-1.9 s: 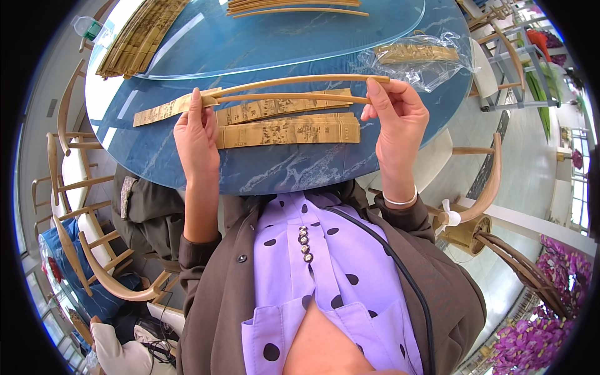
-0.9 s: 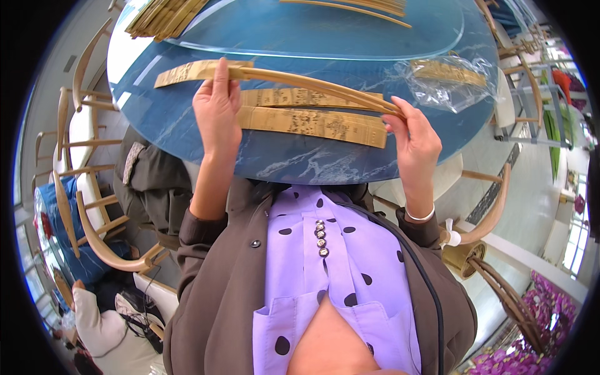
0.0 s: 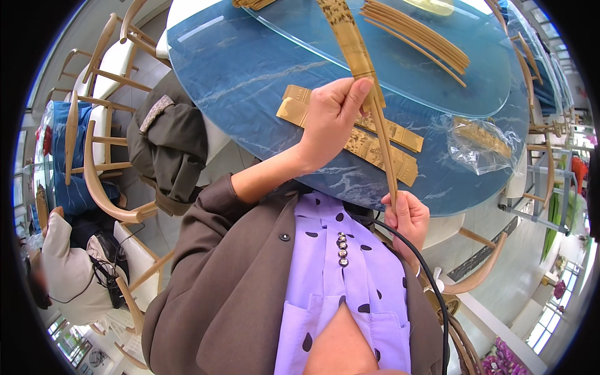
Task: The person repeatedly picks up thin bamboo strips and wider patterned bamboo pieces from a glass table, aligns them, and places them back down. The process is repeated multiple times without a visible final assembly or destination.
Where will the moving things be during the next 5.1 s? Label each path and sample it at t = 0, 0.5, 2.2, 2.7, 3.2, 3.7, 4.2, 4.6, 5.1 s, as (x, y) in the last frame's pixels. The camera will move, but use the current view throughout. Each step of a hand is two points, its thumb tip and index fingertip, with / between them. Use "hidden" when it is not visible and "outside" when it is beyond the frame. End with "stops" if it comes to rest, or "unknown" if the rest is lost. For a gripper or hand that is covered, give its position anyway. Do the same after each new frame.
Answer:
printed tan paper chopstick sleeve: (349, 36) (365, 41) (354, 75) (364, 88) (363, 80) (367, 78) (362, 79) (363, 76) (380, 69)
pair of wooden chopsticks: (380, 127) (385, 147) (369, 171) (369, 173) (360, 170) hidden hidden hidden hidden
left hand: (368, 80)/(368, 102) (381, 90)/(390, 117) (347, 52)/(360, 79) (361, 66)/(363, 92) (367, 65)/(376, 87) (371, 77)/(377, 102) (367, 74)/(375, 97) (368, 77)/(372, 101) (371, 115)/(370, 137)
right hand: (399, 192)/(382, 200) (389, 180)/(374, 186) (364, 184)/(362, 179) (360, 179)/(375, 165) (354, 176)/(364, 153) (353, 178)/(362, 163) (358, 175)/(362, 161) (364, 178)/(360, 166) (362, 160)/(372, 146)

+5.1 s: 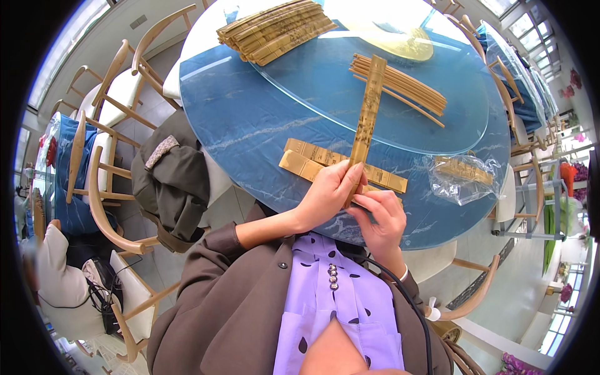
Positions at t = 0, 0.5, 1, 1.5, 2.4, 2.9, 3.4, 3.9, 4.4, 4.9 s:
printed tan paper chopstick sleeve: (367, 124) (368, 125) (275, 8) (281, 14) hidden hidden hidden hidden hidden hidden
pair of wooden chopsticks: (403, 97) (403, 97) (403, 97) (403, 97) (400, 95) (398, 97) (397, 107) (401, 117) (475, 164) (473, 181)
left hand: (360, 165)/(360, 184) (336, 145)/(325, 147) (240, 22)/(239, 26) (249, 23)/(242, 26) (305, 130)/(306, 122) (305, 135)/(306, 129) (303, 134)/(304, 129) (306, 134)/(306, 131) (364, 182)/(364, 170) (383, 184)/(387, 169)
right hand: (354, 204)/(361, 192) (378, 110)/(368, 119) (329, 75)/(323, 78) (392, 111)/(388, 112) (394, 94)/(397, 91) (389, 97)/(395, 94) (372, 99)/(372, 96) (374, 101)/(378, 100) (522, 164)/(486, 148) (492, 172)/(464, 169)

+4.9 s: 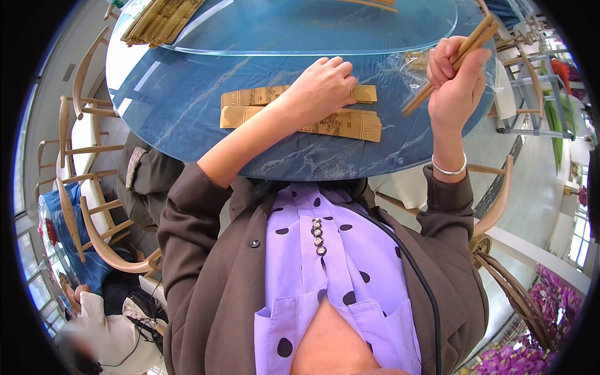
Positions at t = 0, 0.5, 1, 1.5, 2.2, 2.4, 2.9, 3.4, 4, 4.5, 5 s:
printed tan paper chopstick sleeve: (281, 95) (291, 93) (290, 91) (288, 89) (285, 87) (285, 92) (287, 88) (286, 90) (283, 88) (285, 89) (314, 68)
pair of wooden chopsticks: (453, 65) (395, 86) (403, 93) (396, 94) (394, 94) (395, 97) (397, 97) (401, 93) (433, 114) (425, 115) (417, 121)
left hand: (350, 101)/(348, 84) (347, 101)/(347, 83) (365, 110)/(350, 84) (363, 128)/(352, 91) (361, 118)/(354, 88) (360, 115)/(353, 92) (358, 114)/(353, 92) (358, 110)/(351, 86) (358, 102)/(346, 80) (360, 107)/(348, 84) (350, 106)/(332, 90)
right hand: (476, 50)/(438, 55) (373, 91)/(374, 89) (377, 93)/(372, 94) (372, 98)/(365, 103) (367, 103)/(365, 102) (363, 102)/(362, 101) (369, 103)/(361, 99) (374, 92)/(380, 100) (392, 94)/(412, 110) (381, 96)/(389, 99) (376, 100)/(368, 93)

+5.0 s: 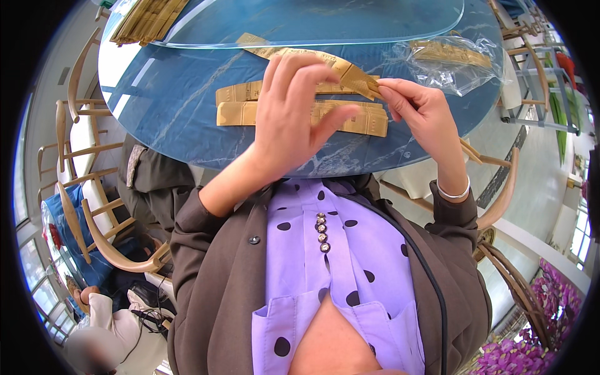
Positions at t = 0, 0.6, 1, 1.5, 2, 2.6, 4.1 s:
printed tan paper chopstick sleeve: (314, 58) (324, 12) (312, 26) (291, 36) (279, 45) (248, 16) (271, 39)
pair of wooden chopsticks: (427, 117) (387, 108) (390, 114) (382, 116) (376, 111) (336, 76) (341, 99)
left hand: (355, 100)/(334, 83) (358, 56)/(373, 65) (347, 70)/(360, 81) (330, 68)/(328, 81) (326, 65)/(335, 70) (280, 23)/(301, 21) (295, 60)/(317, 84)
right hand: (382, 92)/(373, 85) (381, 85)/(378, 69) (362, 78)/(370, 59) (354, 82)/(357, 60) (343, 83)/(348, 55) (386, 148)/(388, 126) (375, 153)/(378, 126)

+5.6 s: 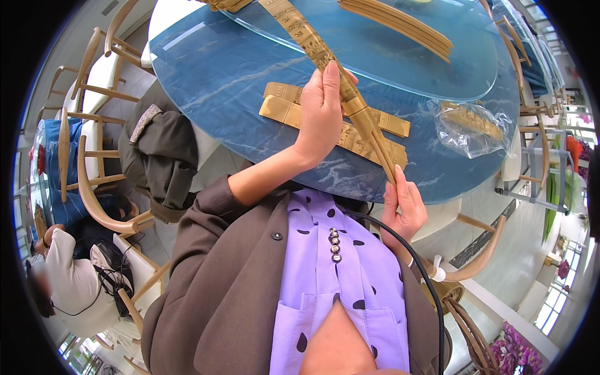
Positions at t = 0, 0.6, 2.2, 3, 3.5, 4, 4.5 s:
printed tan paper chopstick sleeve: (317, 49) (315, 41) (344, 67) (375, 88) (366, 87) stops
pair of wooden chopsticks: (373, 136) (375, 137) (391, 180) (369, 175) (363, 168) hidden hidden
left hand: (329, 61)/(351, 83) (340, 67)/(356, 85) (350, 85)/(343, 104) (365, 72)/(376, 91) (372, 73)/(376, 102) (377, 85)/(379, 116) (374, 86)/(377, 115)
right hand: (385, 184)/(395, 165) (387, 184)/(397, 169) (380, 188)/(395, 175) (365, 183)/(375, 170) (364, 179)/(377, 166) (357, 178)/(366, 171) (354, 177)/(367, 168)

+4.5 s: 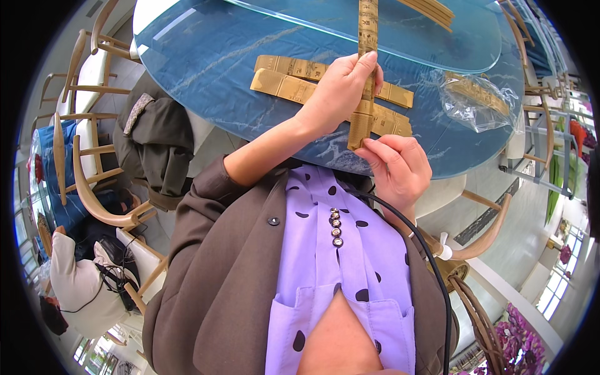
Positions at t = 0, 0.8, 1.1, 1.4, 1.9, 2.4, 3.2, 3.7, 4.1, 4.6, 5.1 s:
printed tan paper chopstick sleeve: (367, 53) (380, 40) (404, 100) (378, 37) outside outside outside outside hidden hidden hidden
pair of wooden chopsticks: hidden hidden hidden hidden hidden outside outside outside (389, 12) (389, 33) (401, 47)
left hand: (374, 53)/(378, 85) (377, 69)/(377, 98) (393, 123)/(378, 146) (337, 81)/(324, 99) outside outside outside (303, 61)/(296, 62) (300, 68)/(295, 66) (329, 33)/(323, 25) (334, 39)/(333, 29)
right hand: (355, 151)/(370, 140) (340, 147)/(356, 135) (426, 64)/(403, 68) (417, 11)/(398, 19) outside outside outside outside (381, 17)/(388, 14) (374, 38)/(382, 33) (348, 42)/(364, 33)

